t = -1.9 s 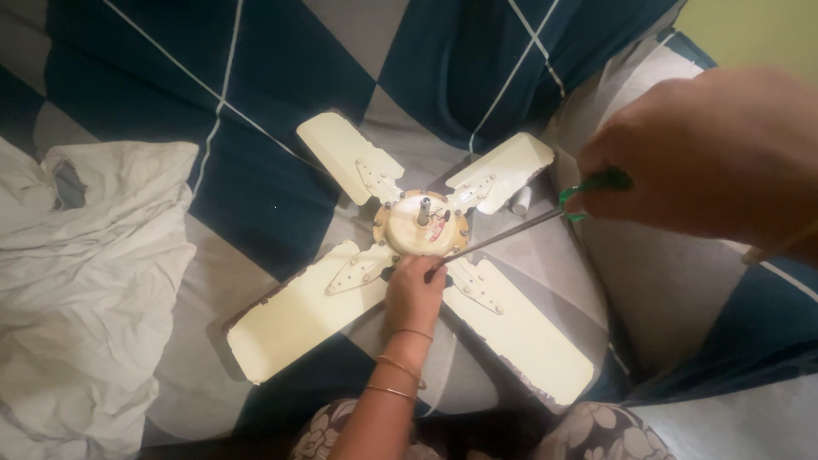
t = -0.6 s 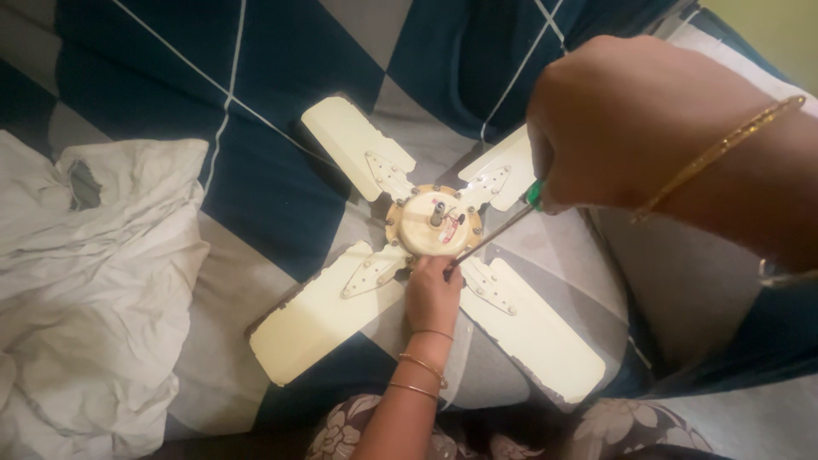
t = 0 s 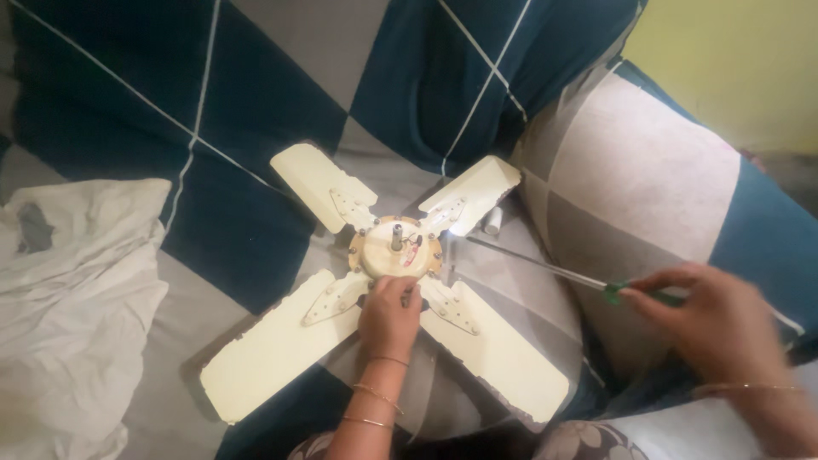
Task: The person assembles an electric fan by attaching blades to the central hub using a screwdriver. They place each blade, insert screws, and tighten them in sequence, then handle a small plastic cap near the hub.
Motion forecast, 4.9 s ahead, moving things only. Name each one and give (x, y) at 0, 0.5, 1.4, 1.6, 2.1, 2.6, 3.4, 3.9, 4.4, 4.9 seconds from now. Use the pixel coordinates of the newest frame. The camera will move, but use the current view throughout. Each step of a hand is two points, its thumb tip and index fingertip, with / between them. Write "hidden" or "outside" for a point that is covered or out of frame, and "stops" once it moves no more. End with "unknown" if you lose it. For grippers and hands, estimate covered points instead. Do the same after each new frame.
cream four-blade fan: (395, 250) (400, 256) (404, 275) (399, 270) (370, 269) (371, 264) (361, 296) (333, 308) (347, 298) (349, 308)
green-handled screwdriver: (588, 282) (488, 264) (504, 256) stops
small translucent plastic bracket: (493, 222) (493, 222) (493, 222) (507, 249) (456, 274) (422, 239) (366, 253) (421, 252) (657, 302) (368, 339)
left hand: (417, 288)/(415, 281) (385, 277)/(376, 257) (339, 295)/(328, 301) (338, 300)/(329, 305) (322, 310)/(316, 322) (320, 249)/(313, 209) (333, 346)/(287, 305) (323, 368)/(261, 358) (338, 350)/(283, 335) (330, 353)/(293, 331)
right hand: (632, 304)/(643, 295) (511, 293)/(518, 281) (528, 255)/(530, 257) (515, 260)/(506, 268) (457, 256)/(443, 257) (412, 252)/(397, 249) (373, 253)/(361, 254) (415, 270)/(404, 289) (611, 313)/(605, 340) (381, 317)/(392, 342)

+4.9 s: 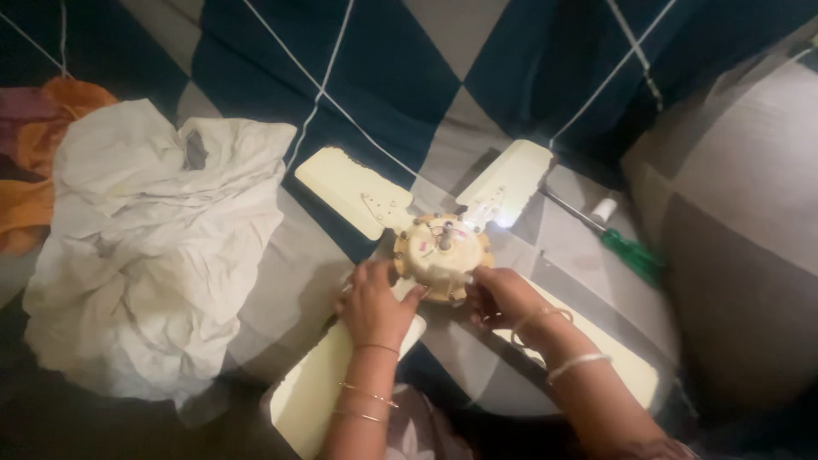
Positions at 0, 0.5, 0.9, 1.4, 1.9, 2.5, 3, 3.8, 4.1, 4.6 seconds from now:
cream four-blade fan: (442, 254) (431, 268) (431, 268) (438, 260) (447, 256) (489, 244) stops
small translucent plastic bracket: (451, 282) (453, 259) (444, 263) (434, 258) (430, 261) (427, 264) (416, 264) (436, 265) (438, 267) (444, 270)
small metal screw: hidden (551, 267) (551, 267) (551, 267) (551, 267) (551, 267) (536, 277) hidden hidden hidden
left hand: (420, 292)/(394, 265) (453, 280)/(441, 261) (444, 282)/(425, 268) (421, 258)/(405, 228) (427, 284)/(405, 256) (431, 286)/(416, 280) (421, 287)/(407, 282) (437, 289)/(425, 279) (436, 293)/(428, 283) (437, 293)/(438, 286)
right hand: (473, 272)/(478, 297) (494, 241)/(476, 245) (468, 260)/(461, 254) (453, 252)/(445, 252) (451, 254)/(448, 264) (446, 264)/(444, 271) (530, 283)/(532, 274) (453, 276)/(449, 276) (451, 274)/(446, 275) (452, 280)/(445, 285)

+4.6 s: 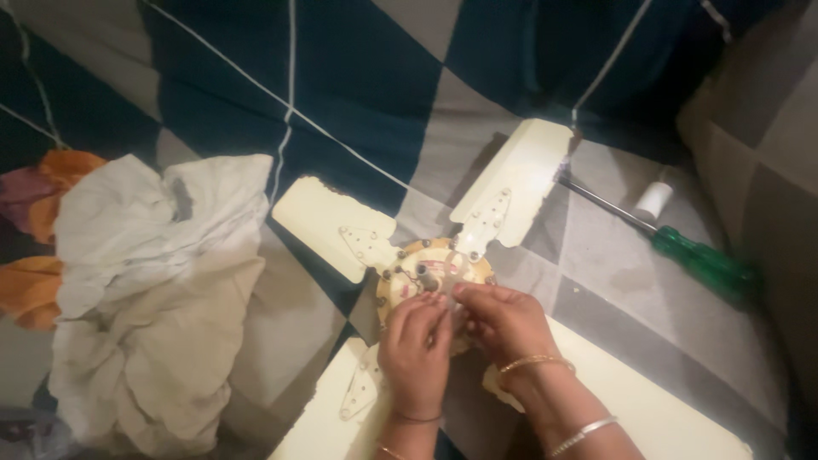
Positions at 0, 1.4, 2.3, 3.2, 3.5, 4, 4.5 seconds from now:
small translucent plastic bracket: (451, 280) (465, 281) (471, 270) (468, 271) (470, 276) (473, 277) (467, 273)
left hand: (444, 311)/(441, 305) (457, 309)/(455, 298) (465, 306)/(457, 290) (473, 300)/(456, 287) (475, 304)/(449, 277) (479, 303)/(447, 265) (477, 299)/(441, 260)
right hand: (462, 291)/(456, 296) (477, 293)/(467, 293) (477, 280)/(473, 292) (480, 297)/(470, 279) (491, 288)/(474, 280) (490, 291)/(477, 283) (488, 288)/(470, 276)

